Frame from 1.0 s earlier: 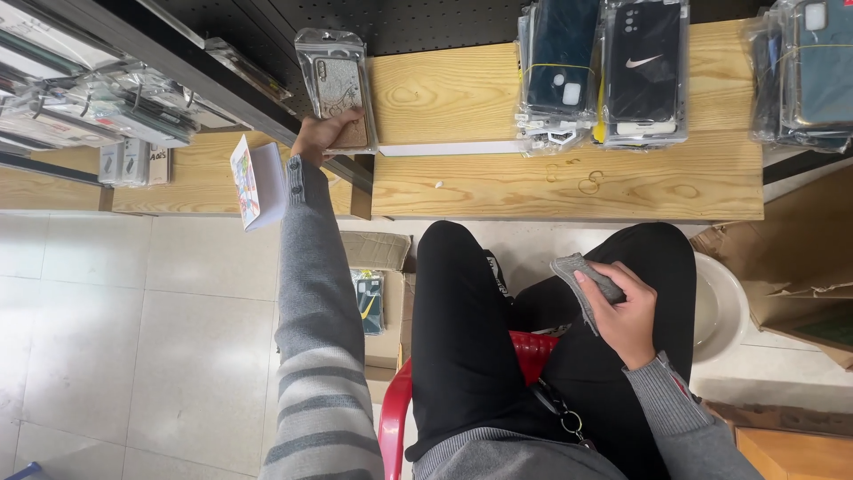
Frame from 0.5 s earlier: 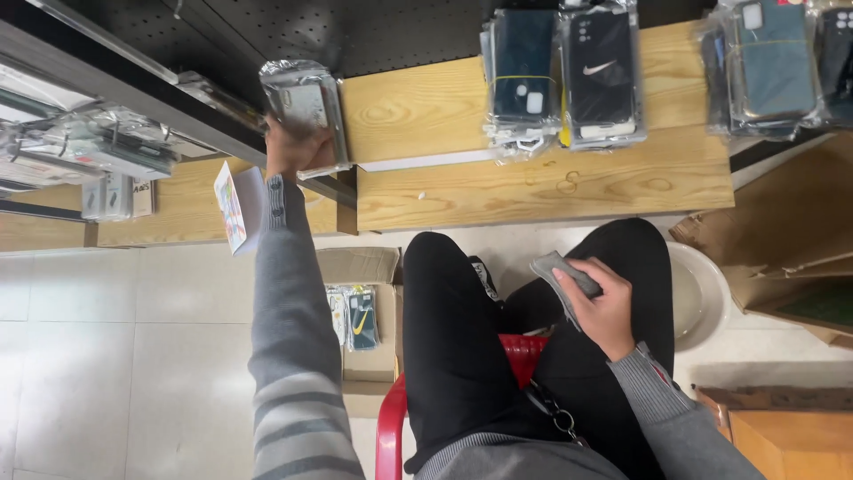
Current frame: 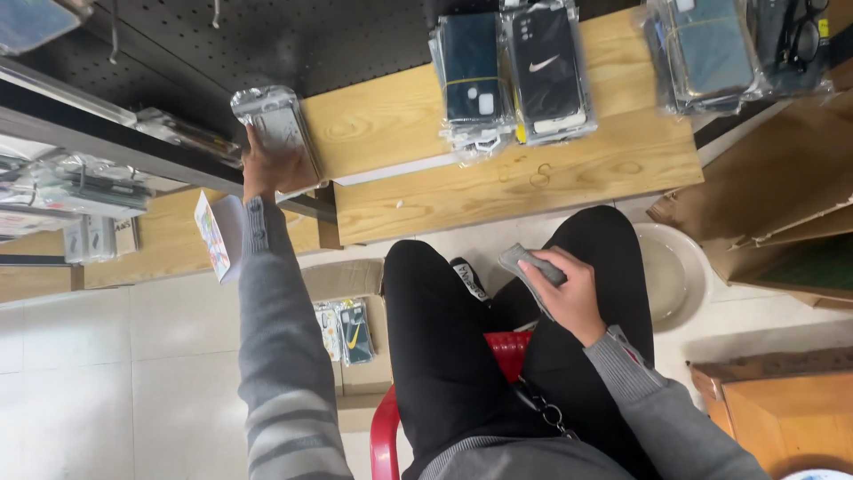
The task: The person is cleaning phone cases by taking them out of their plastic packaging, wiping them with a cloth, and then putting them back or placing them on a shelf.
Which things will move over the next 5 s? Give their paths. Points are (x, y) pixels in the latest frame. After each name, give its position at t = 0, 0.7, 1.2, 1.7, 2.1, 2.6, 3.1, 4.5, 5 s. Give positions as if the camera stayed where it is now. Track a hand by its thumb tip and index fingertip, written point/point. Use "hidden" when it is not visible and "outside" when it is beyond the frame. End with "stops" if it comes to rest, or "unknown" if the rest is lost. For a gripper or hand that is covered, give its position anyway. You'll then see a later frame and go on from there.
bundle of bagged dark teal phone cases: (472, 80) (472, 80) (472, 80) (472, 76) (487, 79) (498, 78) (497, 75) (482, 97) (474, 87)
left hand: (303, 152)/(247, 127) (399, 112)/(398, 107) (528, 126)/(563, 73) (479, 93)/(434, 105) (498, 95)/(468, 126) (508, 93)/(475, 115) (514, 88)/(481, 106) (513, 135)/(471, 80) (513, 112)/(450, 66)

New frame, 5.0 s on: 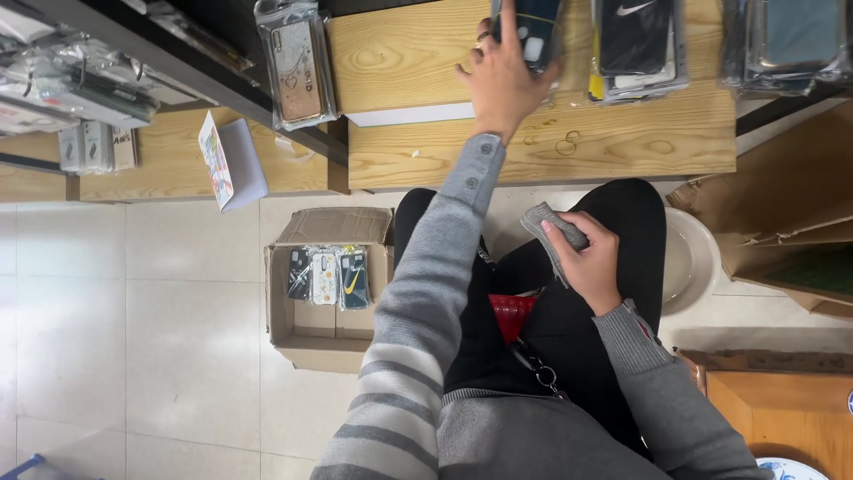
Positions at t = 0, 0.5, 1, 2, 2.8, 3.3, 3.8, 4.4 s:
bundle of bagged dark teal phone cases: (528, 27) (521, 32) (521, 32) (536, 27) (477, 111) (457, 167) (467, 167) (475, 157)
stack of bagged black Nike phone cases: (638, 33) (642, 29) (675, 26) stops
grey cleaning cloth: (553, 231) (554, 231) (570, 239) (552, 231) (553, 235) (555, 216) (506, 140) (539, 51)
left hand: (564, 63)/outside (643, 41)/(600, 44) (695, 51)/(638, 19) (538, 44)/(480, 59) (486, 132)/(450, 133) (456, 197)/(460, 182) (460, 194)/(462, 177) (461, 191)/(449, 165)
right hand: (546, 225)/(550, 219) (547, 224)/(551, 220) (552, 229)/(554, 228) (545, 226)/(548, 221) (544, 226)/(551, 226) (549, 200)/(558, 194) (498, 127)/(508, 128) (548, 49)/(555, 15)

